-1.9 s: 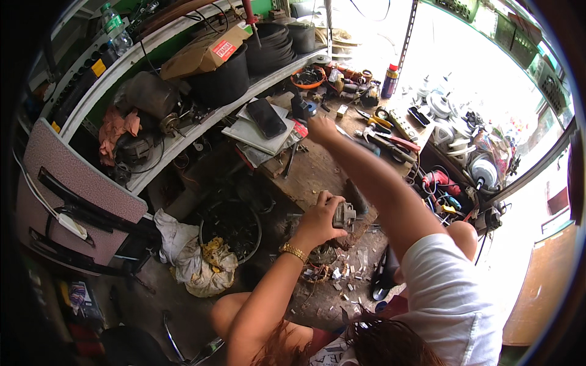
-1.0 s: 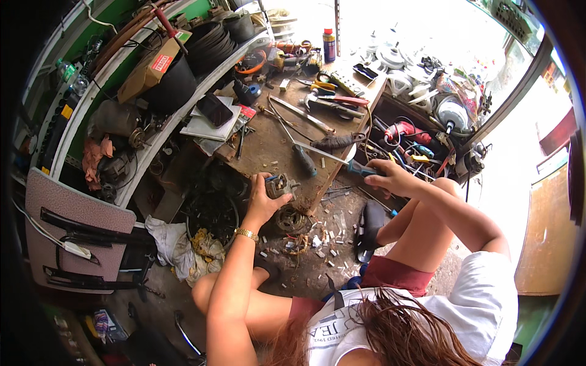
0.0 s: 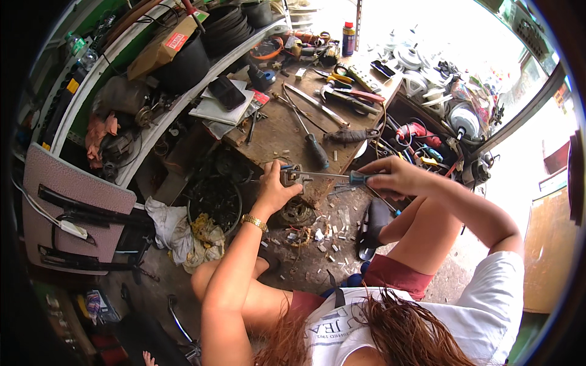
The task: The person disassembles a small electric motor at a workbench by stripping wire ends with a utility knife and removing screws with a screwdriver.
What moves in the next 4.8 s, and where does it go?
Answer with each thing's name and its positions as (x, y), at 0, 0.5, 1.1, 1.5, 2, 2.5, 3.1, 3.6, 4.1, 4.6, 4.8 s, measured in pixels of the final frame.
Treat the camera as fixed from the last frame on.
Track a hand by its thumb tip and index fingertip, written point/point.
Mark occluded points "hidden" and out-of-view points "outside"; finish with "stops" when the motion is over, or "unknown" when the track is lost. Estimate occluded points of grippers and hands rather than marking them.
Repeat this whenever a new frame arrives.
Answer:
blue-handled screwdriver: (346, 178) (343, 161) (334, 159) (360, 192) (360, 192) (358, 179) (384, 189) (362, 190) (303, 170) (297, 151) (296, 150)
left hand: (298, 187)/(284, 166) (297, 183)/(282, 162) (301, 178)/(283, 162) (304, 178)/(296, 158) (304, 180)/(295, 160) (304, 185)/(298, 167) (306, 181)/(299, 167) (306, 178)/(295, 158) stops
right hand: (368, 181)/(356, 172) (362, 168)/(348, 153) (346, 161)/(345, 150) (331, 170)/(336, 163) (357, 199)/(355, 191) (349, 201)/(348, 198) (377, 183)/(378, 187) (349, 175)/(345, 163) (316, 175)/(307, 163) (307, 165)/(305, 158) (305, 161)/(309, 157)

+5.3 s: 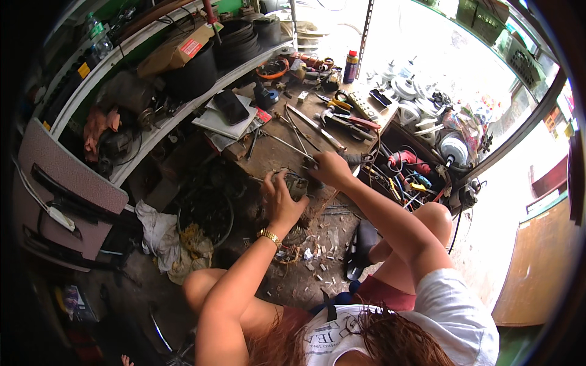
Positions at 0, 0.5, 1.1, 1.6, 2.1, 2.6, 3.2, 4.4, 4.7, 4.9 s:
blue-handled screwdriver: (302, 154) (329, 128) (344, 136) stops
motor stator with copper windings: (293, 186) (287, 184) (317, 173) (308, 172) (313, 176) (310, 172) (244, 159) (263, 159) stops
motor rotor with shaft and housing: (285, 184) (280, 182) (315, 165) (311, 156) (320, 160) (316, 154) (237, 142) (258, 146) (257, 136) (259, 136)
metal motor end cap: (300, 188) (294, 187) (318, 184) (307, 186) (310, 189) (307, 188) (248, 171) (266, 171) stops
claw hammer with dark handle: (343, 123) (343, 123) (343, 123) (343, 123) (343, 123) (343, 123) (343, 123) (304, 148) (334, 119) (352, 131)
left hand: (301, 196)/(282, 173) (293, 197)/(279, 170) (307, 197)/(295, 155) (301, 181)/(304, 171) (307, 182)/(297, 161) (296, 172)/(305, 164) (220, 162)/(244, 149) (244, 159)/(268, 149) (238, 156)/(262, 147) (236, 159)/(257, 150)
right hand: (308, 170)/(312, 163) (337, 136)/(335, 126) (326, 144)/(301, 165) (306, 183)/(308, 146) (310, 191)/(316, 151) (305, 177)/(311, 140) (313, 152)/(316, 149) (302, 157)/(308, 145) (334, 125)/(342, 119) (350, 128)/(357, 124)

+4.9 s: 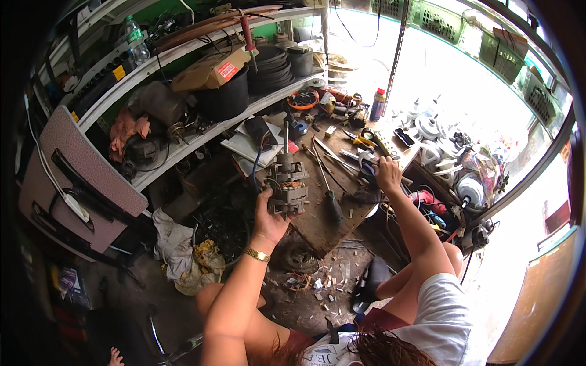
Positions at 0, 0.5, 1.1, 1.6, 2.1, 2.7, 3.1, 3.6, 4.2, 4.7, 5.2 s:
motor stator with copper windings: (289, 192) (316, 196) (309, 200) (300, 208) (297, 216) (295, 207) (292, 190) (275, 184) (280, 195) (282, 195) (295, 198)
motor rotor with shaft and housing: (287, 169) (326, 177) (377, 163) (388, 160) (374, 165) (378, 165) (360, 176) (316, 184) stops
metal motor end cap: (289, 206) (318, 208) (319, 206) (307, 215) (311, 212) (316, 209) (318, 191) (295, 180) (293, 192) (294, 191) (310, 195)
claw hammer with dark handle: (374, 169) (380, 172) (380, 172) (380, 172) (380, 172) (380, 172) (380, 172) (380, 172) (380, 172) (342, 149) (324, 183)
left hand: (263, 188)/(283, 182) (306, 201)/(305, 175) (314, 208)/(301, 180) (309, 221)/(295, 196) (309, 220)/(290, 198) (303, 217)/(293, 196) (297, 191)/(290, 179) (286, 195)/(271, 171) (289, 202)/(271, 185) (298, 200)/(280, 181) (307, 210)/(289, 188)
right hand: (372, 167)/(379, 163) (334, 161)/(317, 161) (397, 140)/(381, 139) (410, 144)/(395, 139) (389, 148)/(376, 145) (397, 145)/(381, 140) (356, 149)/(350, 155) (305, 179)/(305, 175) (352, 153)/(354, 149) (343, 158)/(344, 149) (326, 193)/(331, 187)

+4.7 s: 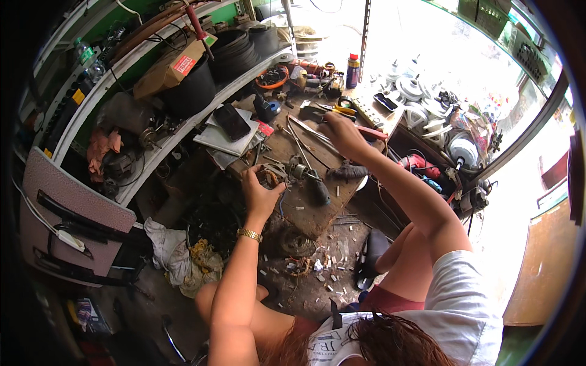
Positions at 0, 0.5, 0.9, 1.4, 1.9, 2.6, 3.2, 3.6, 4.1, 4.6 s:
motor stator with copper windings: (268, 178) (282, 180) (278, 190) (295, 194) (305, 194) hidden hidden (296, 195) stops
motor rotor with shaft and housing: (298, 170) (298, 170) (298, 170) (298, 170) (300, 169) (356, 129) (322, 152) (267, 165) (225, 160) (219, 161)
metal motor end cap: (277, 175) (294, 178) (333, 208) (333, 208) (333, 208) (315, 183) (300, 207) (266, 212) (239, 205) (233, 209)
claw hammer with dark handle: (325, 122) (308, 163) (342, 129) (373, 138) stops
left hand: (285, 182)/(263, 165) (296, 191)/(274, 171) (292, 195)/(270, 181) (304, 200)/(304, 186) (322, 201)/(317, 197) (298, 174)/(306, 172) (286, 166)/(304, 167) (249, 182)/(275, 176) (221, 187)/(240, 174) (213, 191)/(229, 171)
right hand: (328, 131)/(329, 121) (312, 173)/(317, 165) (340, 134)/(342, 125) (365, 134)/(366, 127) (282, 172)/(291, 160) (360, 110)/(360, 102) (297, 139)/(298, 136) (229, 151)/(243, 156) (275, 117)/(287, 102) (270, 115)/(279, 101)

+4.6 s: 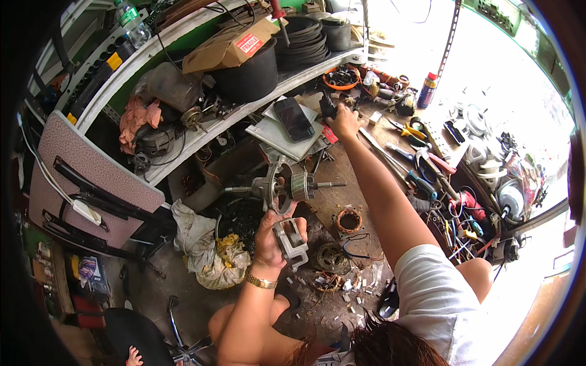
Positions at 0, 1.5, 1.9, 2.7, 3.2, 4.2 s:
motor rotor with shaft and housing: (287, 187) (331, 186) (329, 186) (326, 185) (326, 183) (309, 182)
metal motor end cap: (290, 242) (332, 243) (332, 243) (330, 246) (331, 243) (319, 231)
dark oil bottle with nozzle: (329, 107) (359, 160) (357, 161) (403, 154) (405, 157) (399, 158)
left hand: (263, 208)/(285, 187) (308, 190)/(337, 176) (310, 190)/(337, 178) (309, 188)/(331, 175) (308, 187)/(330, 175) (315, 183)/(312, 169)
right hand: (328, 121)/(339, 107) (380, 155)/(353, 137) (378, 155)/(352, 139) (413, 153)/(401, 128) (422, 158)/(404, 137) (410, 162)/(399, 139)

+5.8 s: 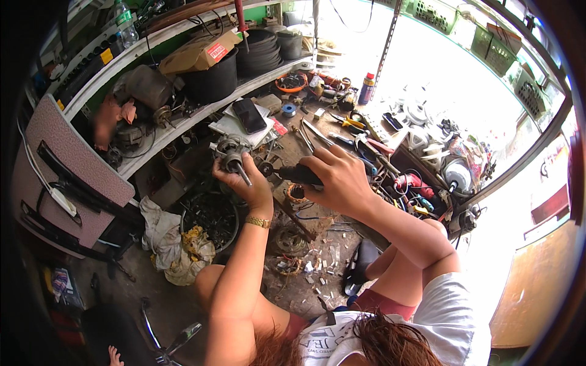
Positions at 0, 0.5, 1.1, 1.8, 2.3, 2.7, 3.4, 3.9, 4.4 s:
motor rotor with shaft and housing: (232, 153) (234, 153) (222, 156) (228, 160) (293, 144) (360, 150) (328, 177) (320, 182) (325, 181)
metal motor end cap: (267, 168) (267, 168) (267, 168) (267, 168) (267, 168) (267, 168) (267, 168) (317, 199) (326, 197)
dark oil bottle with nozzle: (303, 175) (294, 174) (333, 126) (309, 98) (304, 105) stops
left hand: (242, 153)/(222, 154) (247, 152)/(225, 153) (228, 161)/(207, 160) (237, 167)/(214, 161) (306, 161)/(279, 145) (278, 161)/(285, 174) (291, 167)/(298, 174) (293, 173)/(310, 175) (323, 177)/(311, 160)
right hand: (308, 190)/(307, 163) (299, 191)/(296, 161) (334, 128)/(334, 118) (302, 105)/(316, 91) (300, 162)/(284, 156) (380, 129)/(360, 128) (332, 166)/(325, 165) (320, 173)/(319, 170) (327, 179)/(322, 169)

